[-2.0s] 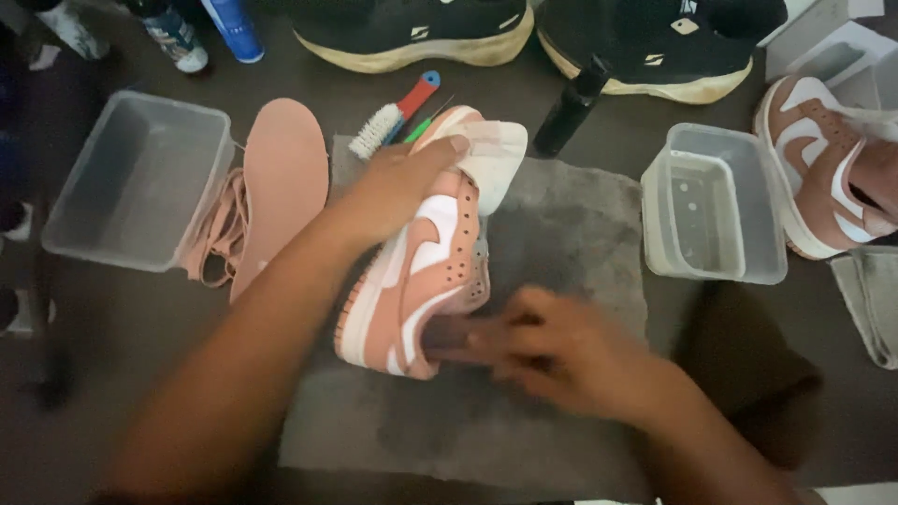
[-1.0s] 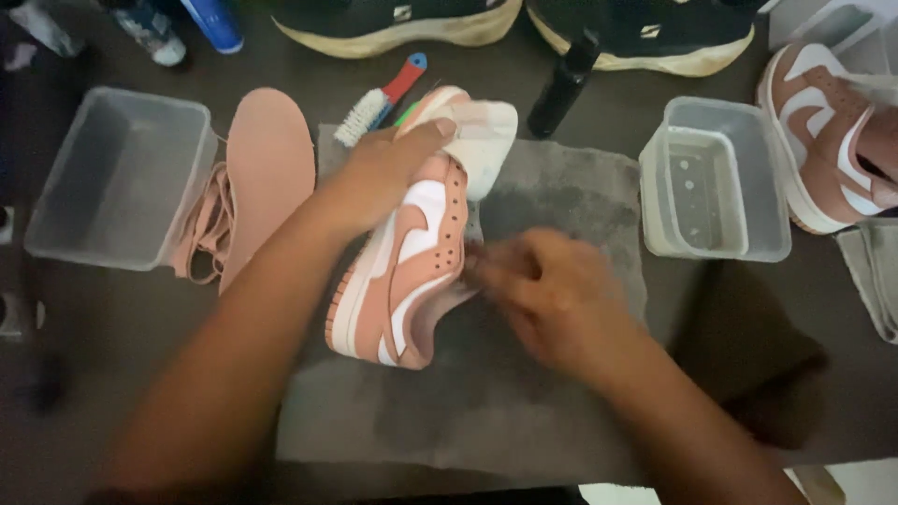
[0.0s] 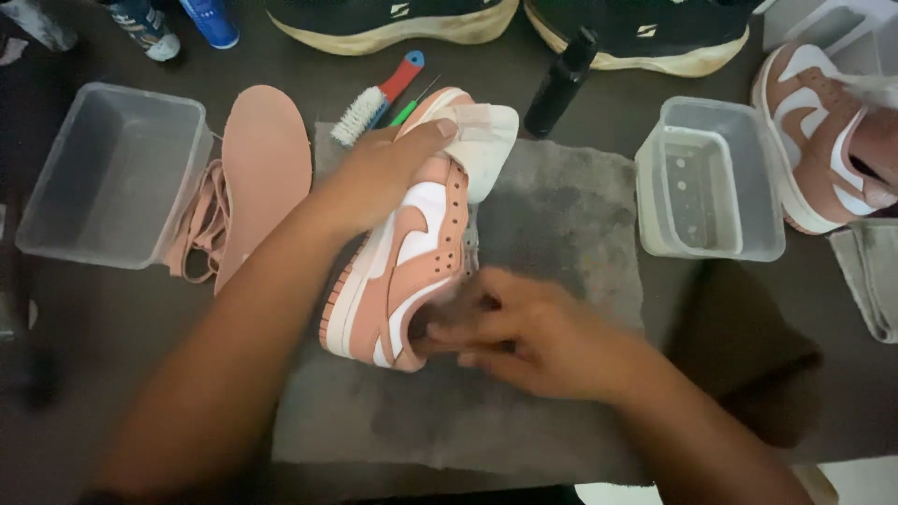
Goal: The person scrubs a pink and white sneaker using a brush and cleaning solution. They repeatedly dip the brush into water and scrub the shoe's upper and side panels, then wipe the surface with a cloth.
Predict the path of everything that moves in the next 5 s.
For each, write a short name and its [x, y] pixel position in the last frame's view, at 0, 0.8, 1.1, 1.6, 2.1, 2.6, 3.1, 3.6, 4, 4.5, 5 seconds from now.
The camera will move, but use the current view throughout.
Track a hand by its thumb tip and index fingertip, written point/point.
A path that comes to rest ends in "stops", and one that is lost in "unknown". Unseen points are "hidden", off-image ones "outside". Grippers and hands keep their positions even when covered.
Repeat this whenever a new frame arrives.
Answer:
wooden brush with dark bristles: [464, 320] [502, 278] [466, 340] [462, 338] [505, 277] [492, 285] [455, 330] [464, 321] [480, 313] [462, 333] [498, 292]
left hand: [447, 128]/[439, 174] [449, 124]/[438, 157] [444, 125]/[442, 167] [441, 124]/[436, 168] [447, 124]/[451, 158] [446, 126]/[448, 169] [445, 130]/[439, 166] [444, 126]/[444, 169] [442, 127]/[440, 171] [446, 133]/[438, 170] [449, 129]/[449, 164]
right hand: [465, 361]/[428, 339] [493, 307]/[459, 273] [472, 382]/[443, 341] [485, 378]/[453, 330] [501, 311]/[480, 271] [473, 320]/[470, 321] [468, 377]/[424, 340] [495, 353]/[466, 323] [500, 349]/[463, 321] [488, 375]/[453, 326] [488, 318]/[487, 308]

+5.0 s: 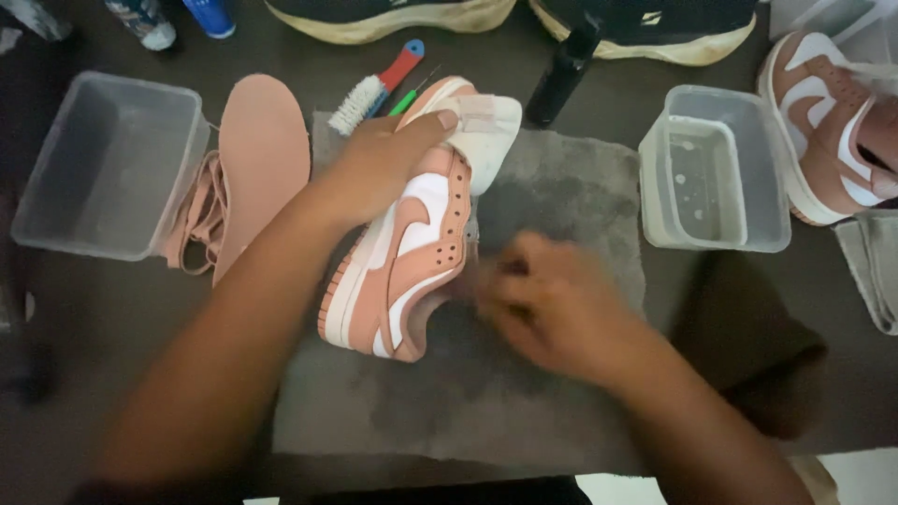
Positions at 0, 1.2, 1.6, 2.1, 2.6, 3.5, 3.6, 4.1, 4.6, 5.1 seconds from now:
pink and white sneaker: [407, 236] [406, 232] [407, 235] [405, 239] [409, 238] [384, 224] [391, 222] [404, 238] [407, 231] [396, 232]
wooden brush with dark bristles: [498, 285] [478, 310] [509, 266] [461, 324] [471, 301] [563, 199] [554, 205] [555, 233] [553, 222] [553, 222]
dark brown cloth: [744, 337] [744, 337] [744, 337] [744, 337] [744, 337] [744, 337] [744, 337] [744, 337] [744, 337] [647, 366]
left hand: [447, 119]/[448, 155] [444, 114]/[443, 142] [447, 118]/[446, 159] [444, 121]/[444, 164] [449, 121]/[449, 166] [383, 92]/[425, 135] [394, 92]/[423, 122] [437, 131]/[449, 155] [442, 105]/[432, 148] [424, 103]/[444, 151]
right hand: [488, 312]/[487, 301] [492, 345]/[485, 336] [506, 292]/[492, 275] [471, 364]/[422, 336] [472, 330]/[423, 331] [612, 210]/[583, 204] [595, 209]/[571, 213] [588, 227]/[591, 220] [769, 281]/[830, 296] [664, 395]/[663, 315]

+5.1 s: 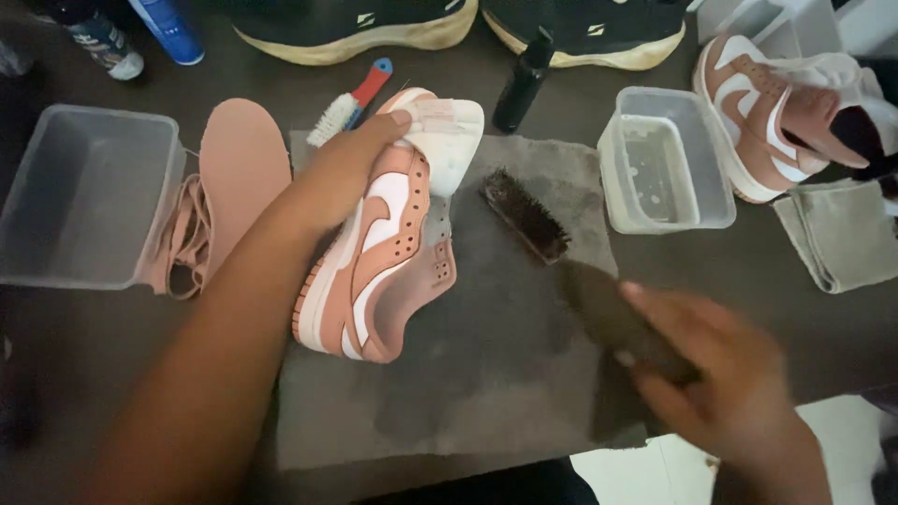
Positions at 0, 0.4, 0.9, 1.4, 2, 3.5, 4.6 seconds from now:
pink and white sneaker: [384, 238] [380, 250] [398, 256] stops
dark brown cloth: [626, 341] [403, 304] hidden hidden hidden hidden hidden
left hand: [403, 117]/[423, 161] [410, 130]/[413, 163] [439, 151]/[435, 185] [441, 156]/[429, 172] [449, 151]/[440, 184] [447, 161]/[425, 154] [448, 161]/[449, 170]
right hand: [644, 366]/[634, 292] [406, 348]/[383, 346] [441, 327]/[430, 341] [411, 344]/[414, 349] [444, 348]/[439, 351] [433, 330]/[434, 332] [441, 355]/[446, 360]

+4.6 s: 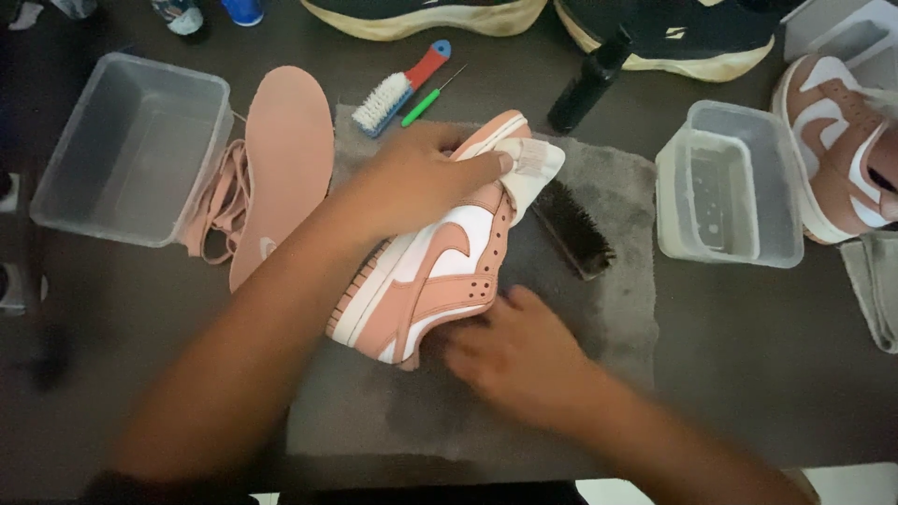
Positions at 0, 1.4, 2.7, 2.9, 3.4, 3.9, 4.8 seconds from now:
pink and white sneaker: [434, 257] [421, 234] [422, 242] [419, 235] [413, 234] [418, 242] [418, 232]
wooden brush with dark bristles: [574, 230] [574, 230] [574, 230] [574, 230] [568, 234] [572, 237] [588, 250]
dark brown cloth: hidden [758, 324] [798, 395] stops
left hand: [502, 159]/[499, 167] [434, 108]/[471, 120] [472, 116]/[472, 159] [455, 110]/[468, 151] [434, 105]/[462, 142] [444, 111]/[467, 147] [419, 105]/[454, 133]
right hand: [461, 356]/[465, 362] [783, 315]/[789, 264] [659, 312]/[667, 277] [577, 276]/[603, 227] [564, 277]/[583, 223] [571, 275]/[607, 218] [580, 302]/[607, 246]

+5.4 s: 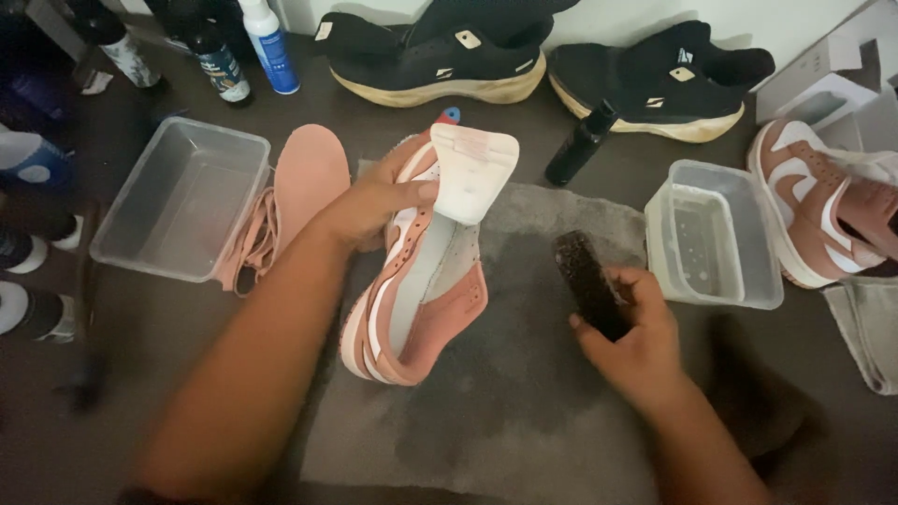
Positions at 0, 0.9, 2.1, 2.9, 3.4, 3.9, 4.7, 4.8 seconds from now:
pink and white sneaker: [420, 264] [417, 266] [440, 287] stops
wooden brush with dark bristles: [591, 286] [625, 289] [792, 244] [716, 261] stops
left hand: [437, 187]/[448, 135] [441, 163]/[436, 144] [484, 176]/[472, 179] [478, 180]/[458, 168] [469, 178]/[450, 167] [468, 178]/[452, 169] [466, 177]/[447, 165] [468, 176]/[445, 164]
right hand: [576, 318]/[611, 281] [633, 324]/[632, 283] [804, 267]/[837, 219] [721, 262]/[734, 245] stops

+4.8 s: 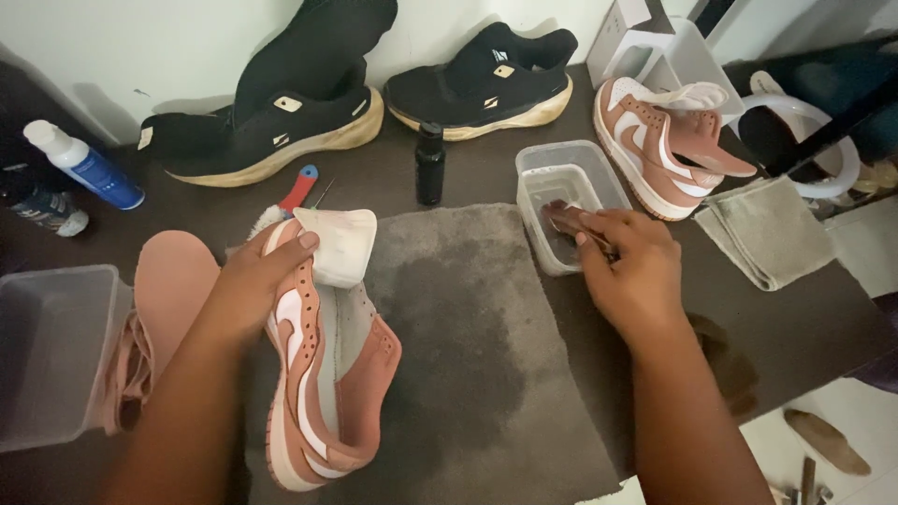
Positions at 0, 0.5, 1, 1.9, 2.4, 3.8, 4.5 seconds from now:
wooden brush with dark bristles: [582, 230] [595, 216] [599, 205] [602, 203] [605, 201] [607, 201] [612, 197]
right hand: [582, 233]/[583, 216] [601, 223]/[610, 196] [615, 222]/[631, 186] [617, 222]/[646, 177] [622, 222]/[646, 184] [624, 218]/[631, 193] [627, 225]/[660, 182]

